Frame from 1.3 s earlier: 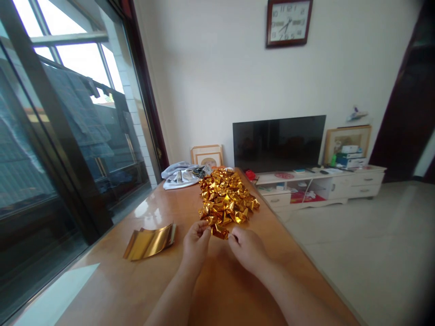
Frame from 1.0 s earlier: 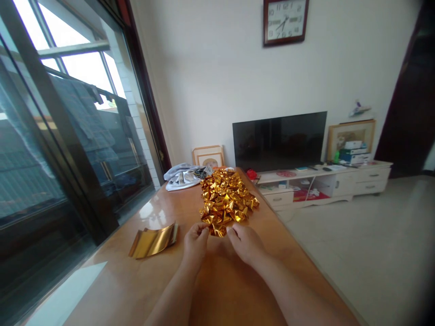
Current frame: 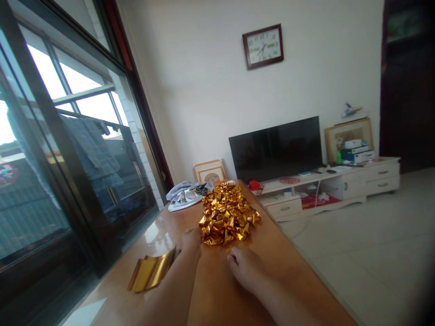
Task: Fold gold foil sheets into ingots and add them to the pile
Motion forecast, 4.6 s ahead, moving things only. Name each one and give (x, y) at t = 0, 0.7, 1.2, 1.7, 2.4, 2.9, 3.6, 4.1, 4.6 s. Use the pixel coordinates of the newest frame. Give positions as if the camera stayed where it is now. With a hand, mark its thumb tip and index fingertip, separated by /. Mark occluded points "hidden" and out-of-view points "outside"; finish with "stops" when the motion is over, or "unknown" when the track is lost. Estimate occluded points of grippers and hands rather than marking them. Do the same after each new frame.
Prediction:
gold foil sheet with white back: (152, 272) (152, 272) (152, 272) (148, 267) (148, 268) (147, 268) (147, 267) (149, 258) (184, 270)
right hand: (232, 257)/(234, 264) (231, 257)/(233, 263) (231, 260)/(235, 268) (231, 261)/(237, 269) (231, 263)/(237, 271) (231, 264)/(237, 272) (232, 266)/(238, 273) (232, 268)/(238, 275) (218, 255)/(217, 256)

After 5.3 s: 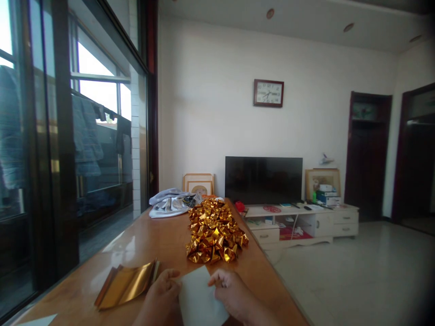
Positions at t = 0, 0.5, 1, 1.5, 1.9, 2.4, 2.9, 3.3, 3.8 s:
gold foil sheet with white back: (200, 299) (205, 320) outside (210, 316) (208, 313) (209, 317) (207, 317) (203, 314) (204, 304)
left hand: (184, 280)/(182, 275) (186, 292)/(189, 288) (191, 299)/(195, 298) outside/(203, 323) outside outside outside outside outside
right hand: (216, 298)/(209, 287) (223, 314)/(215, 310) (221, 315)/(217, 312) (222, 306)/(218, 306) (222, 306)/(218, 307) (221, 306)/(220, 311) (219, 308)/(223, 312) (223, 296)/(224, 303) (222, 286)/(224, 292)

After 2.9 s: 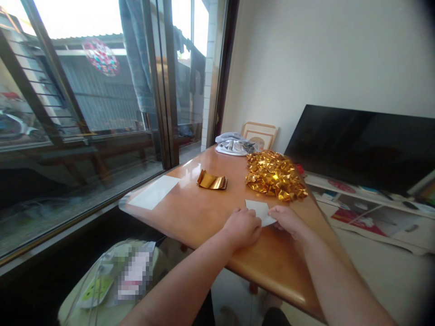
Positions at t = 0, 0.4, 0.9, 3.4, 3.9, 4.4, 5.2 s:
left hand: (262, 228)/(256, 230) (261, 226)/(256, 230) (257, 216)/(255, 220) unknown
right hand: (268, 214)/(271, 217) (275, 209)/(274, 213) (276, 203)/(275, 208) unknown

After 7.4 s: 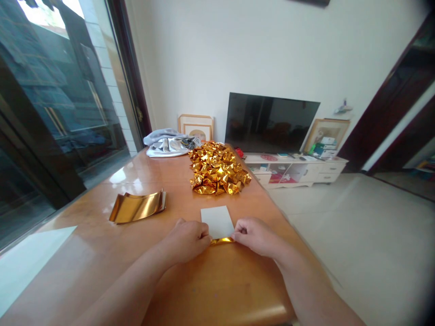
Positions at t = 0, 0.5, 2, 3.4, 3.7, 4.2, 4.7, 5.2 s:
left hand: (207, 237)/(202, 247) (208, 239)/(203, 247) (211, 240)/(227, 248) (210, 241)/(224, 244) (206, 241)/(219, 246) (203, 242)/(218, 247) (202, 246)/(216, 246) (204, 242)/(216, 244)
right hand: (235, 236)/(240, 240) (236, 238)/(240, 241) (234, 237)/(239, 240) (235, 255)/(230, 253) (233, 256)/(232, 255) (225, 260)/(221, 256) (215, 263)/(211, 261) (216, 264)/(207, 262)

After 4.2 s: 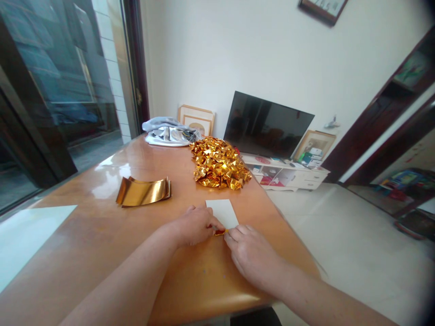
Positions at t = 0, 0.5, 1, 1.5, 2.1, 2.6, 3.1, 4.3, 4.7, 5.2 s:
gold foil sheet with white back: (222, 216) (222, 215) (223, 215) (222, 216) (224, 216) (223, 215) (226, 204) (232, 215) (228, 217) (228, 219)
left hand: (211, 229)/(224, 235) (210, 233)/(222, 234) (212, 229)/(222, 232) (209, 230)/(219, 228) (206, 230)/(218, 229) (209, 228)/(217, 228) (229, 210)/(221, 213) (223, 232)/(226, 236) (221, 232)/(226, 236) (216, 232)/(221, 236)
right hand: (231, 246)/(226, 243) (223, 249)/(218, 247) (225, 249)/(215, 248) (233, 243)/(228, 243) (251, 230)/(247, 235) (242, 229)/(240, 233) (243, 218)/(240, 223) (243, 234)/(239, 238) (247, 230)/(241, 232) (243, 228)/(242, 229)

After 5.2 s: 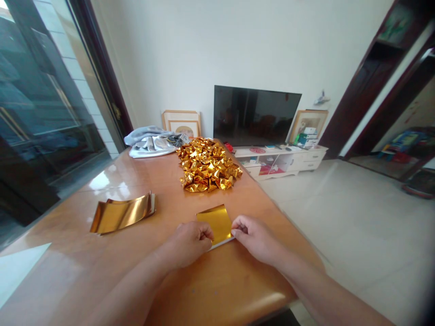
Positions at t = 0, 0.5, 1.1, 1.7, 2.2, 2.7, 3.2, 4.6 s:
right hand: (235, 233)/(234, 234) (235, 233)/(235, 234) (235, 232)/(236, 233) (241, 227)/(237, 230) (243, 246)/(235, 238) (238, 252)/(235, 235) (232, 259)/(229, 236) (227, 284)/(227, 244)

